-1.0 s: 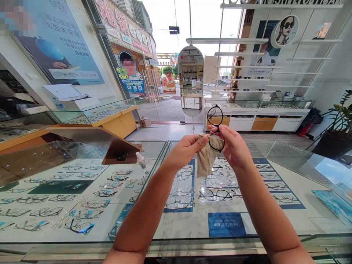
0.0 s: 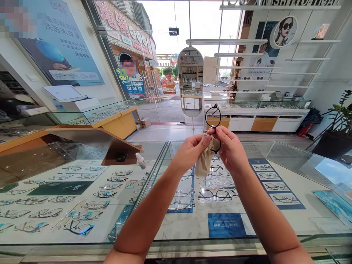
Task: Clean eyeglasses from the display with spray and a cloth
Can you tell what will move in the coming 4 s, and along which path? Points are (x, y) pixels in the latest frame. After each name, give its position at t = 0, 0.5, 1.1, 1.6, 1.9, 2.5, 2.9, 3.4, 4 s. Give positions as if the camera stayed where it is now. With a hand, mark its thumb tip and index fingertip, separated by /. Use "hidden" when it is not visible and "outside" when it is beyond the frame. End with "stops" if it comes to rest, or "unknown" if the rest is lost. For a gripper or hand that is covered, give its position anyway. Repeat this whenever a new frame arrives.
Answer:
black round-frame eyeglasses: (214, 129) (213, 129) (216, 129) (217, 126) (217, 126) (212, 127) (207, 127) (208, 129) (214, 127)
beige cleaning cloth: (203, 157) (207, 157) (210, 149) (209, 147) (210, 146) (206, 146) (205, 149) (207, 153) (208, 152)
left hand: (213, 135)/(216, 143) (214, 137)/(218, 141) (217, 143)/(220, 142) (216, 143)/(215, 138) (219, 144)/(218, 139) (215, 139)/(213, 131) (206, 135)/(205, 135) (202, 134)/(206, 135) (218, 142)/(217, 137)
right hand: (216, 127)/(212, 132) (214, 129)/(209, 133) (218, 125)/(212, 131) (217, 127)/(213, 127) (216, 127)/(213, 128) (212, 130)/(207, 130) (210, 133)/(200, 133) (210, 133)/(202, 131) (216, 128)/(213, 129)

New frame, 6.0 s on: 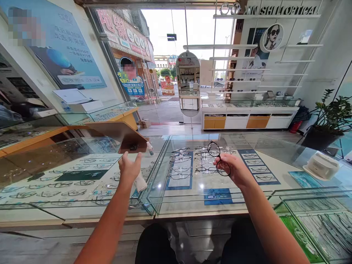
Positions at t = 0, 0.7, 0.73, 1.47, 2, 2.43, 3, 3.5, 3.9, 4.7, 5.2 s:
black round-frame eyeglasses: (218, 158) (208, 147) (208, 145) (191, 117) (197, 116) stops
left hand: (141, 153)/(131, 152) (205, 152)/(199, 135) (205, 149)/(199, 133) (189, 121)/(177, 114) (190, 122)/(185, 113) (190, 120)/(183, 114) (190, 120)/(182, 114) (192, 121)/(184, 114) stops
right hand: (219, 157)/(216, 161) (209, 146)/(208, 153) (208, 144)/(207, 150) (199, 124)/(203, 115) (206, 120)/(209, 112) stops

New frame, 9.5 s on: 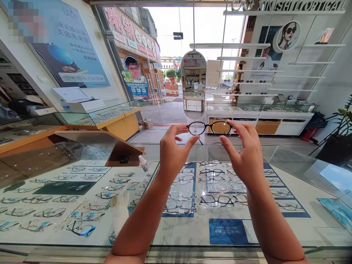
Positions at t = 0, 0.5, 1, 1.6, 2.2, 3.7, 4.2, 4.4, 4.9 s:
black round-frame eyeglasses: (208, 128) (208, 129) (207, 127) (201, 127) (201, 129) (204, 130) (209, 133) (209, 133) (214, 140)
left hand: (199, 136)/(189, 127) (198, 137)/(188, 127) (197, 134)/(186, 123) (197, 132)/(183, 122) (198, 135)/(179, 128) (199, 137)/(181, 126) (204, 138)/(190, 127) (205, 139)/(191, 128) (209, 146)/(200, 128)
right hand: (223, 137)/(226, 122) (222, 137)/(223, 123) (221, 135)/(222, 122) (214, 138)/(215, 123) (216, 136)/(216, 121) (231, 131)/(226, 128) (233, 132)/(224, 134) (234, 132)/(225, 133) (218, 142)/(216, 141)

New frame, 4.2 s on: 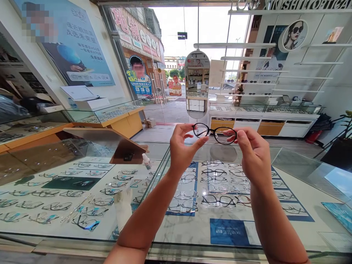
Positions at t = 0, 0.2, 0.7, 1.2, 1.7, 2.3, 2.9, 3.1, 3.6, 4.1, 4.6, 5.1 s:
black round-frame eyeglasses: (213, 133) (213, 133) (218, 140) (217, 143) (220, 146) (213, 208) (191, 176) (192, 174) (190, 172) (190, 171) stops
left hand: (208, 138)/(194, 127) (209, 138)/(195, 127) (213, 145)/(205, 127) (212, 148)/(206, 128) (204, 151)/(198, 138) (213, 201)/(209, 199) (186, 184)/(186, 184) (185, 185)/(186, 185) (183, 184)/(184, 185) (184, 183)/(183, 181) (184, 180)/(185, 179) (184, 180)/(185, 178)
right hand: (238, 132)/(228, 134) (238, 132)/(229, 132) (222, 142)/(220, 141) (219, 145)/(218, 148) (221, 147)/(219, 149) (214, 212)/(209, 204) (217, 234)/(235, 247) (217, 236)/(235, 249) stops

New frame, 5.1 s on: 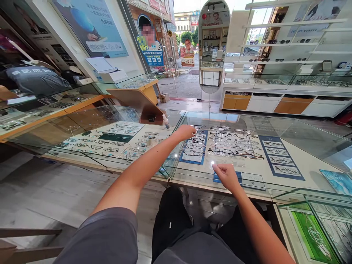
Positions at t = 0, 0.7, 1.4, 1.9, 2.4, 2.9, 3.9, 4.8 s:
thin dark-frame eyeglasses: hidden (197, 137) (198, 132) (210, 116) (211, 118) (211, 120) (213, 123) (199, 115)
left hand: (193, 136)/(194, 136) (193, 141)/(193, 141) (195, 134)/(195, 135) (209, 116)/(207, 118) (210, 119)/(210, 121) (210, 119)/(210, 122) (213, 124)/(212, 127) (201, 114)/(199, 117)
right hand: (213, 165)/(224, 174) (213, 166)/(224, 175) (213, 167)/(226, 176) (219, 144)/(230, 155) (212, 124)/(212, 126) (218, 121)/(218, 125) (217, 123)/(223, 116) (220, 124)/(222, 121)

